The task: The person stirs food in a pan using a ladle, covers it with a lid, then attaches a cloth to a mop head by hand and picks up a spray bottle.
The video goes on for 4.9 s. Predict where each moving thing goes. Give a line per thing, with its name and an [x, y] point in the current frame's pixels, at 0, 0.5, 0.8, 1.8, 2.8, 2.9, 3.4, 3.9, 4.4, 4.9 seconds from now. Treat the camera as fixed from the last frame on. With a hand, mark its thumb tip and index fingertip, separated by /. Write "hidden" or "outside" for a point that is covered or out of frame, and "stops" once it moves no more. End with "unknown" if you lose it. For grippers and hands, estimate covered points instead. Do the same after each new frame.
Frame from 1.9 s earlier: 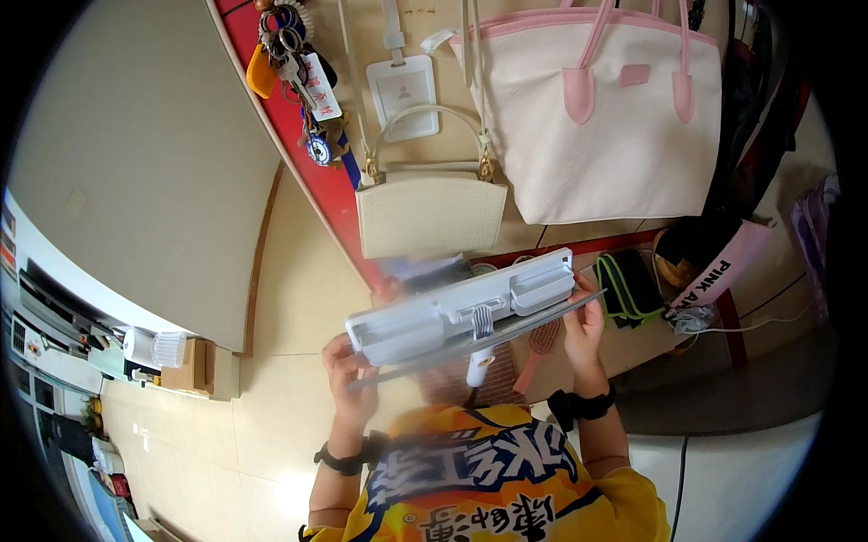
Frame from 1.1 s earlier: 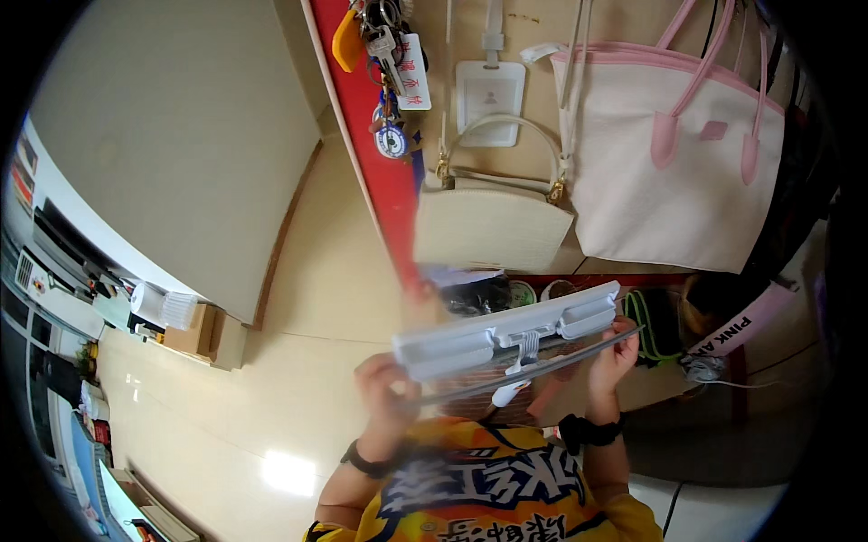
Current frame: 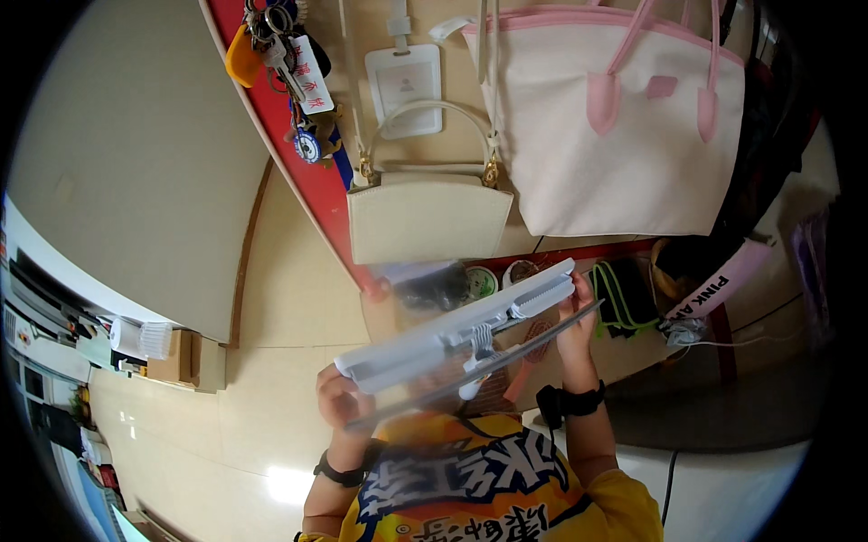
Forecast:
grey fluffy mop cloth: hidden [490, 334] [489, 334] [483, 338] [476, 343] [475, 343] [470, 343] [465, 347] stops
left hand: [367, 382]/[352, 385] [361, 375]/[346, 376] [353, 370]/[343, 371] [360, 367]/[337, 363] [366, 374]/[352, 374] [367, 369]/[352, 369] [360, 359]/[343, 359] [360, 360]/[343, 362] [372, 365]/[352, 364] [360, 358]/[345, 360]
right hand: [561, 294]/[570, 272] [558, 311]/[571, 304] [551, 321]/[566, 316] [554, 312]/[563, 303] [552, 304]/[564, 300] [554, 302]/[565, 300] [555, 304]/[566, 300] stops

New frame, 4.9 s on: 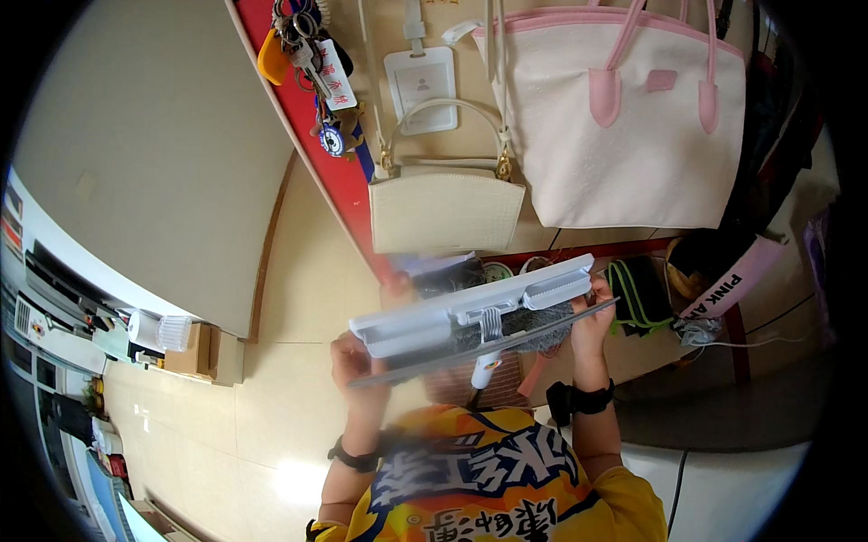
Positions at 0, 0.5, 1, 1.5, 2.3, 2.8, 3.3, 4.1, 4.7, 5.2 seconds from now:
left hand: [378, 344]/[363, 345] [373, 341]/[356, 339] [367, 341]/[346, 329] [370, 360]/[344, 322] [367, 355]/[344, 315] [364, 361]/[377, 350] [383, 377]/[382, 354] [392, 370]/[377, 349] [384, 378]/[378, 374] [381, 355]/[373, 354]
right hand: [571, 290]/[584, 289] [576, 288]/[589, 280] [574, 286]/[585, 270] [580, 289]/[591, 272] [587, 287]/[590, 278] [588, 281]/[583, 274] [594, 279]/[590, 274] [594, 282]/[593, 276] stops

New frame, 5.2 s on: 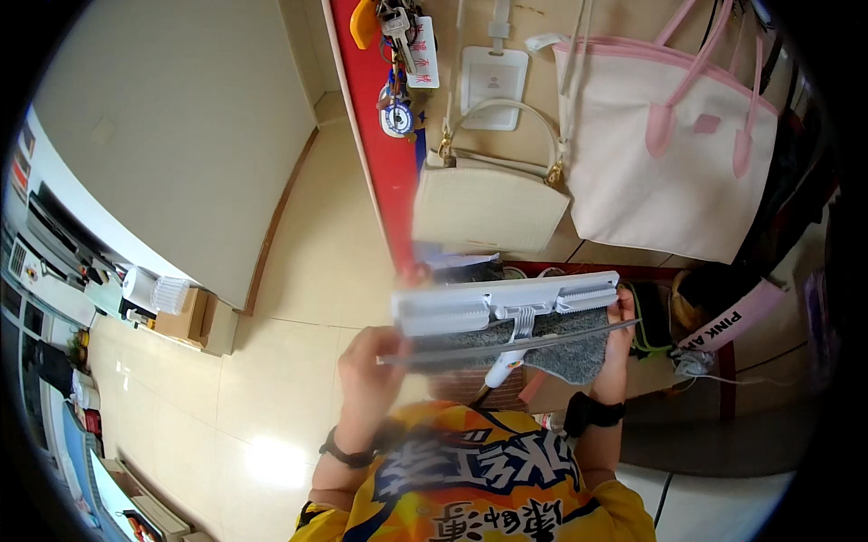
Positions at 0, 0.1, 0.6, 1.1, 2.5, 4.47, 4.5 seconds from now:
left hand: [405, 343]/[397, 341] [404, 336]/[397, 335] [398, 321]/[392, 321] [401, 320]/[393, 310] [388, 323]/[405, 315] stops
right hand: [613, 303]/[615, 295] [614, 304]/[615, 296] [609, 307]/[614, 297] [604, 322]/[613, 307] [600, 314]/[609, 303] [599, 322]/[602, 311] [597, 322]/[602, 311]

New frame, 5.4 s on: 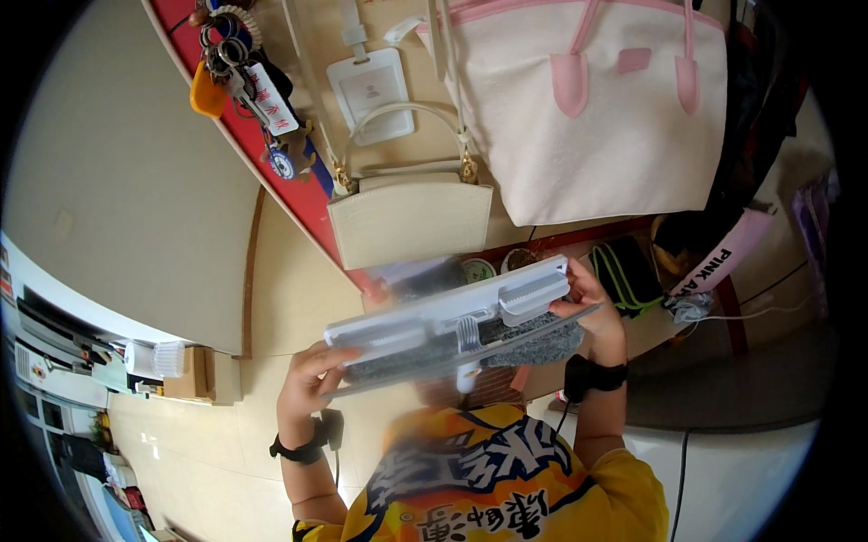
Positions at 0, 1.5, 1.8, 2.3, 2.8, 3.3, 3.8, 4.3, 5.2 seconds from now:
white flat mop with squeegee: [453, 320] [448, 317] [448, 319] [447, 316] [448, 315] [449, 316] [448, 319] [447, 319] [429, 321]
grey fluffy mop cloth: [458, 350] [446, 347] [442, 345] [440, 347] [445, 349] [445, 349] [442, 348] [440, 345] [402, 359]
left hand: [340, 362]/[356, 353] [337, 362]/[349, 354] [337, 361]/[349, 353] [334, 359]/[350, 348] [344, 352]/[345, 335] [341, 354]/[340, 330] [338, 361]/[338, 331] [333, 349]/[334, 320] [353, 362]/[349, 324]
right hand: [551, 308]/[552, 254] [531, 314]/[537, 261] [527, 316]/[537, 266] [528, 313]/[538, 265] [534, 317]/[539, 269] [534, 317]/[540, 267] [532, 318]/[543, 256] [527, 316]/[541, 270] [422, 328]/[403, 294]

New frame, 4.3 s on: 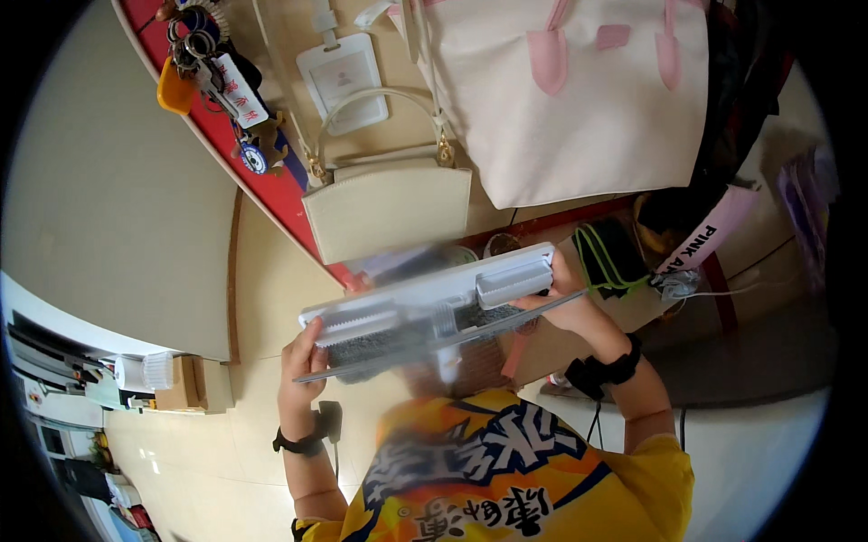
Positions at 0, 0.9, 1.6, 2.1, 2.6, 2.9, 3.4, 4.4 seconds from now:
white flat mop with squeegee: [433, 309] [414, 312] [404, 322] [412, 322] [391, 322] [392, 323] [398, 324] [411, 319]
grey fluffy mop cloth: [427, 336] [390, 354] [385, 354] [390, 353] [385, 364] [390, 367] [395, 362] [393, 357]
left hand: [318, 348]/[317, 318] [340, 360]/[333, 321] unknown
right hand: [515, 301]/[526, 254] [408, 321]/[385, 287] [383, 333]/[383, 304] [396, 330]/[387, 298] [397, 339]/[387, 301] [399, 338]/[389, 300] [408, 343]/[391, 305] [414, 340]/[390, 303]

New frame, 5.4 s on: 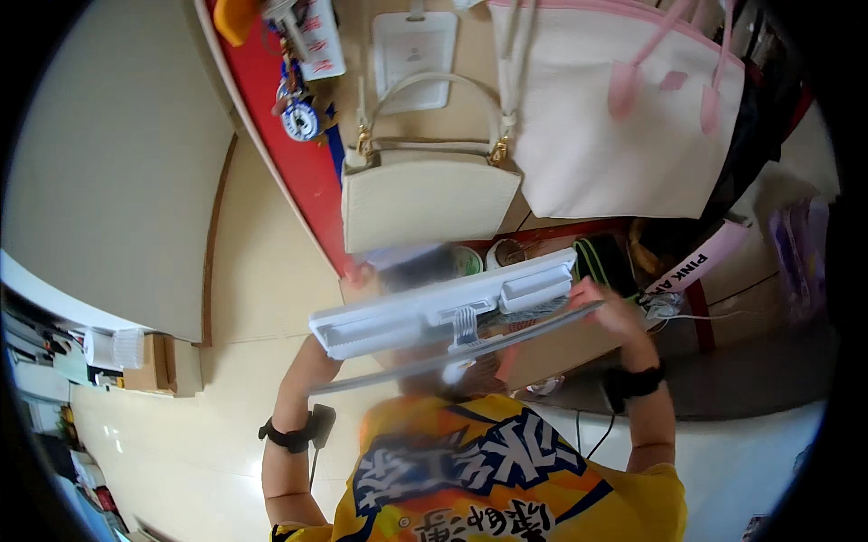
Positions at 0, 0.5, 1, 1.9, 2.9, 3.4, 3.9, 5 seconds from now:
grey fluffy mop cloth: [491, 322] [480, 316] [432, 259] [461, 290] [443, 279] stops
left hand: [353, 346]/[352, 323] [348, 325]/[358, 305] [322, 268]/[327, 265] [333, 340]/[339, 334] [328, 333]/[335, 322] [339, 353]/[339, 322] [343, 335]/[336, 322] [346, 323]/[347, 288]
right hand: [580, 282]/[570, 301] [523, 282]/[510, 287] [535, 232]/[526, 224] [578, 279]/[579, 276] [561, 264]/[551, 259] [564, 288]/[549, 260] [554, 286]/[547, 259] [548, 273]/[541, 248]

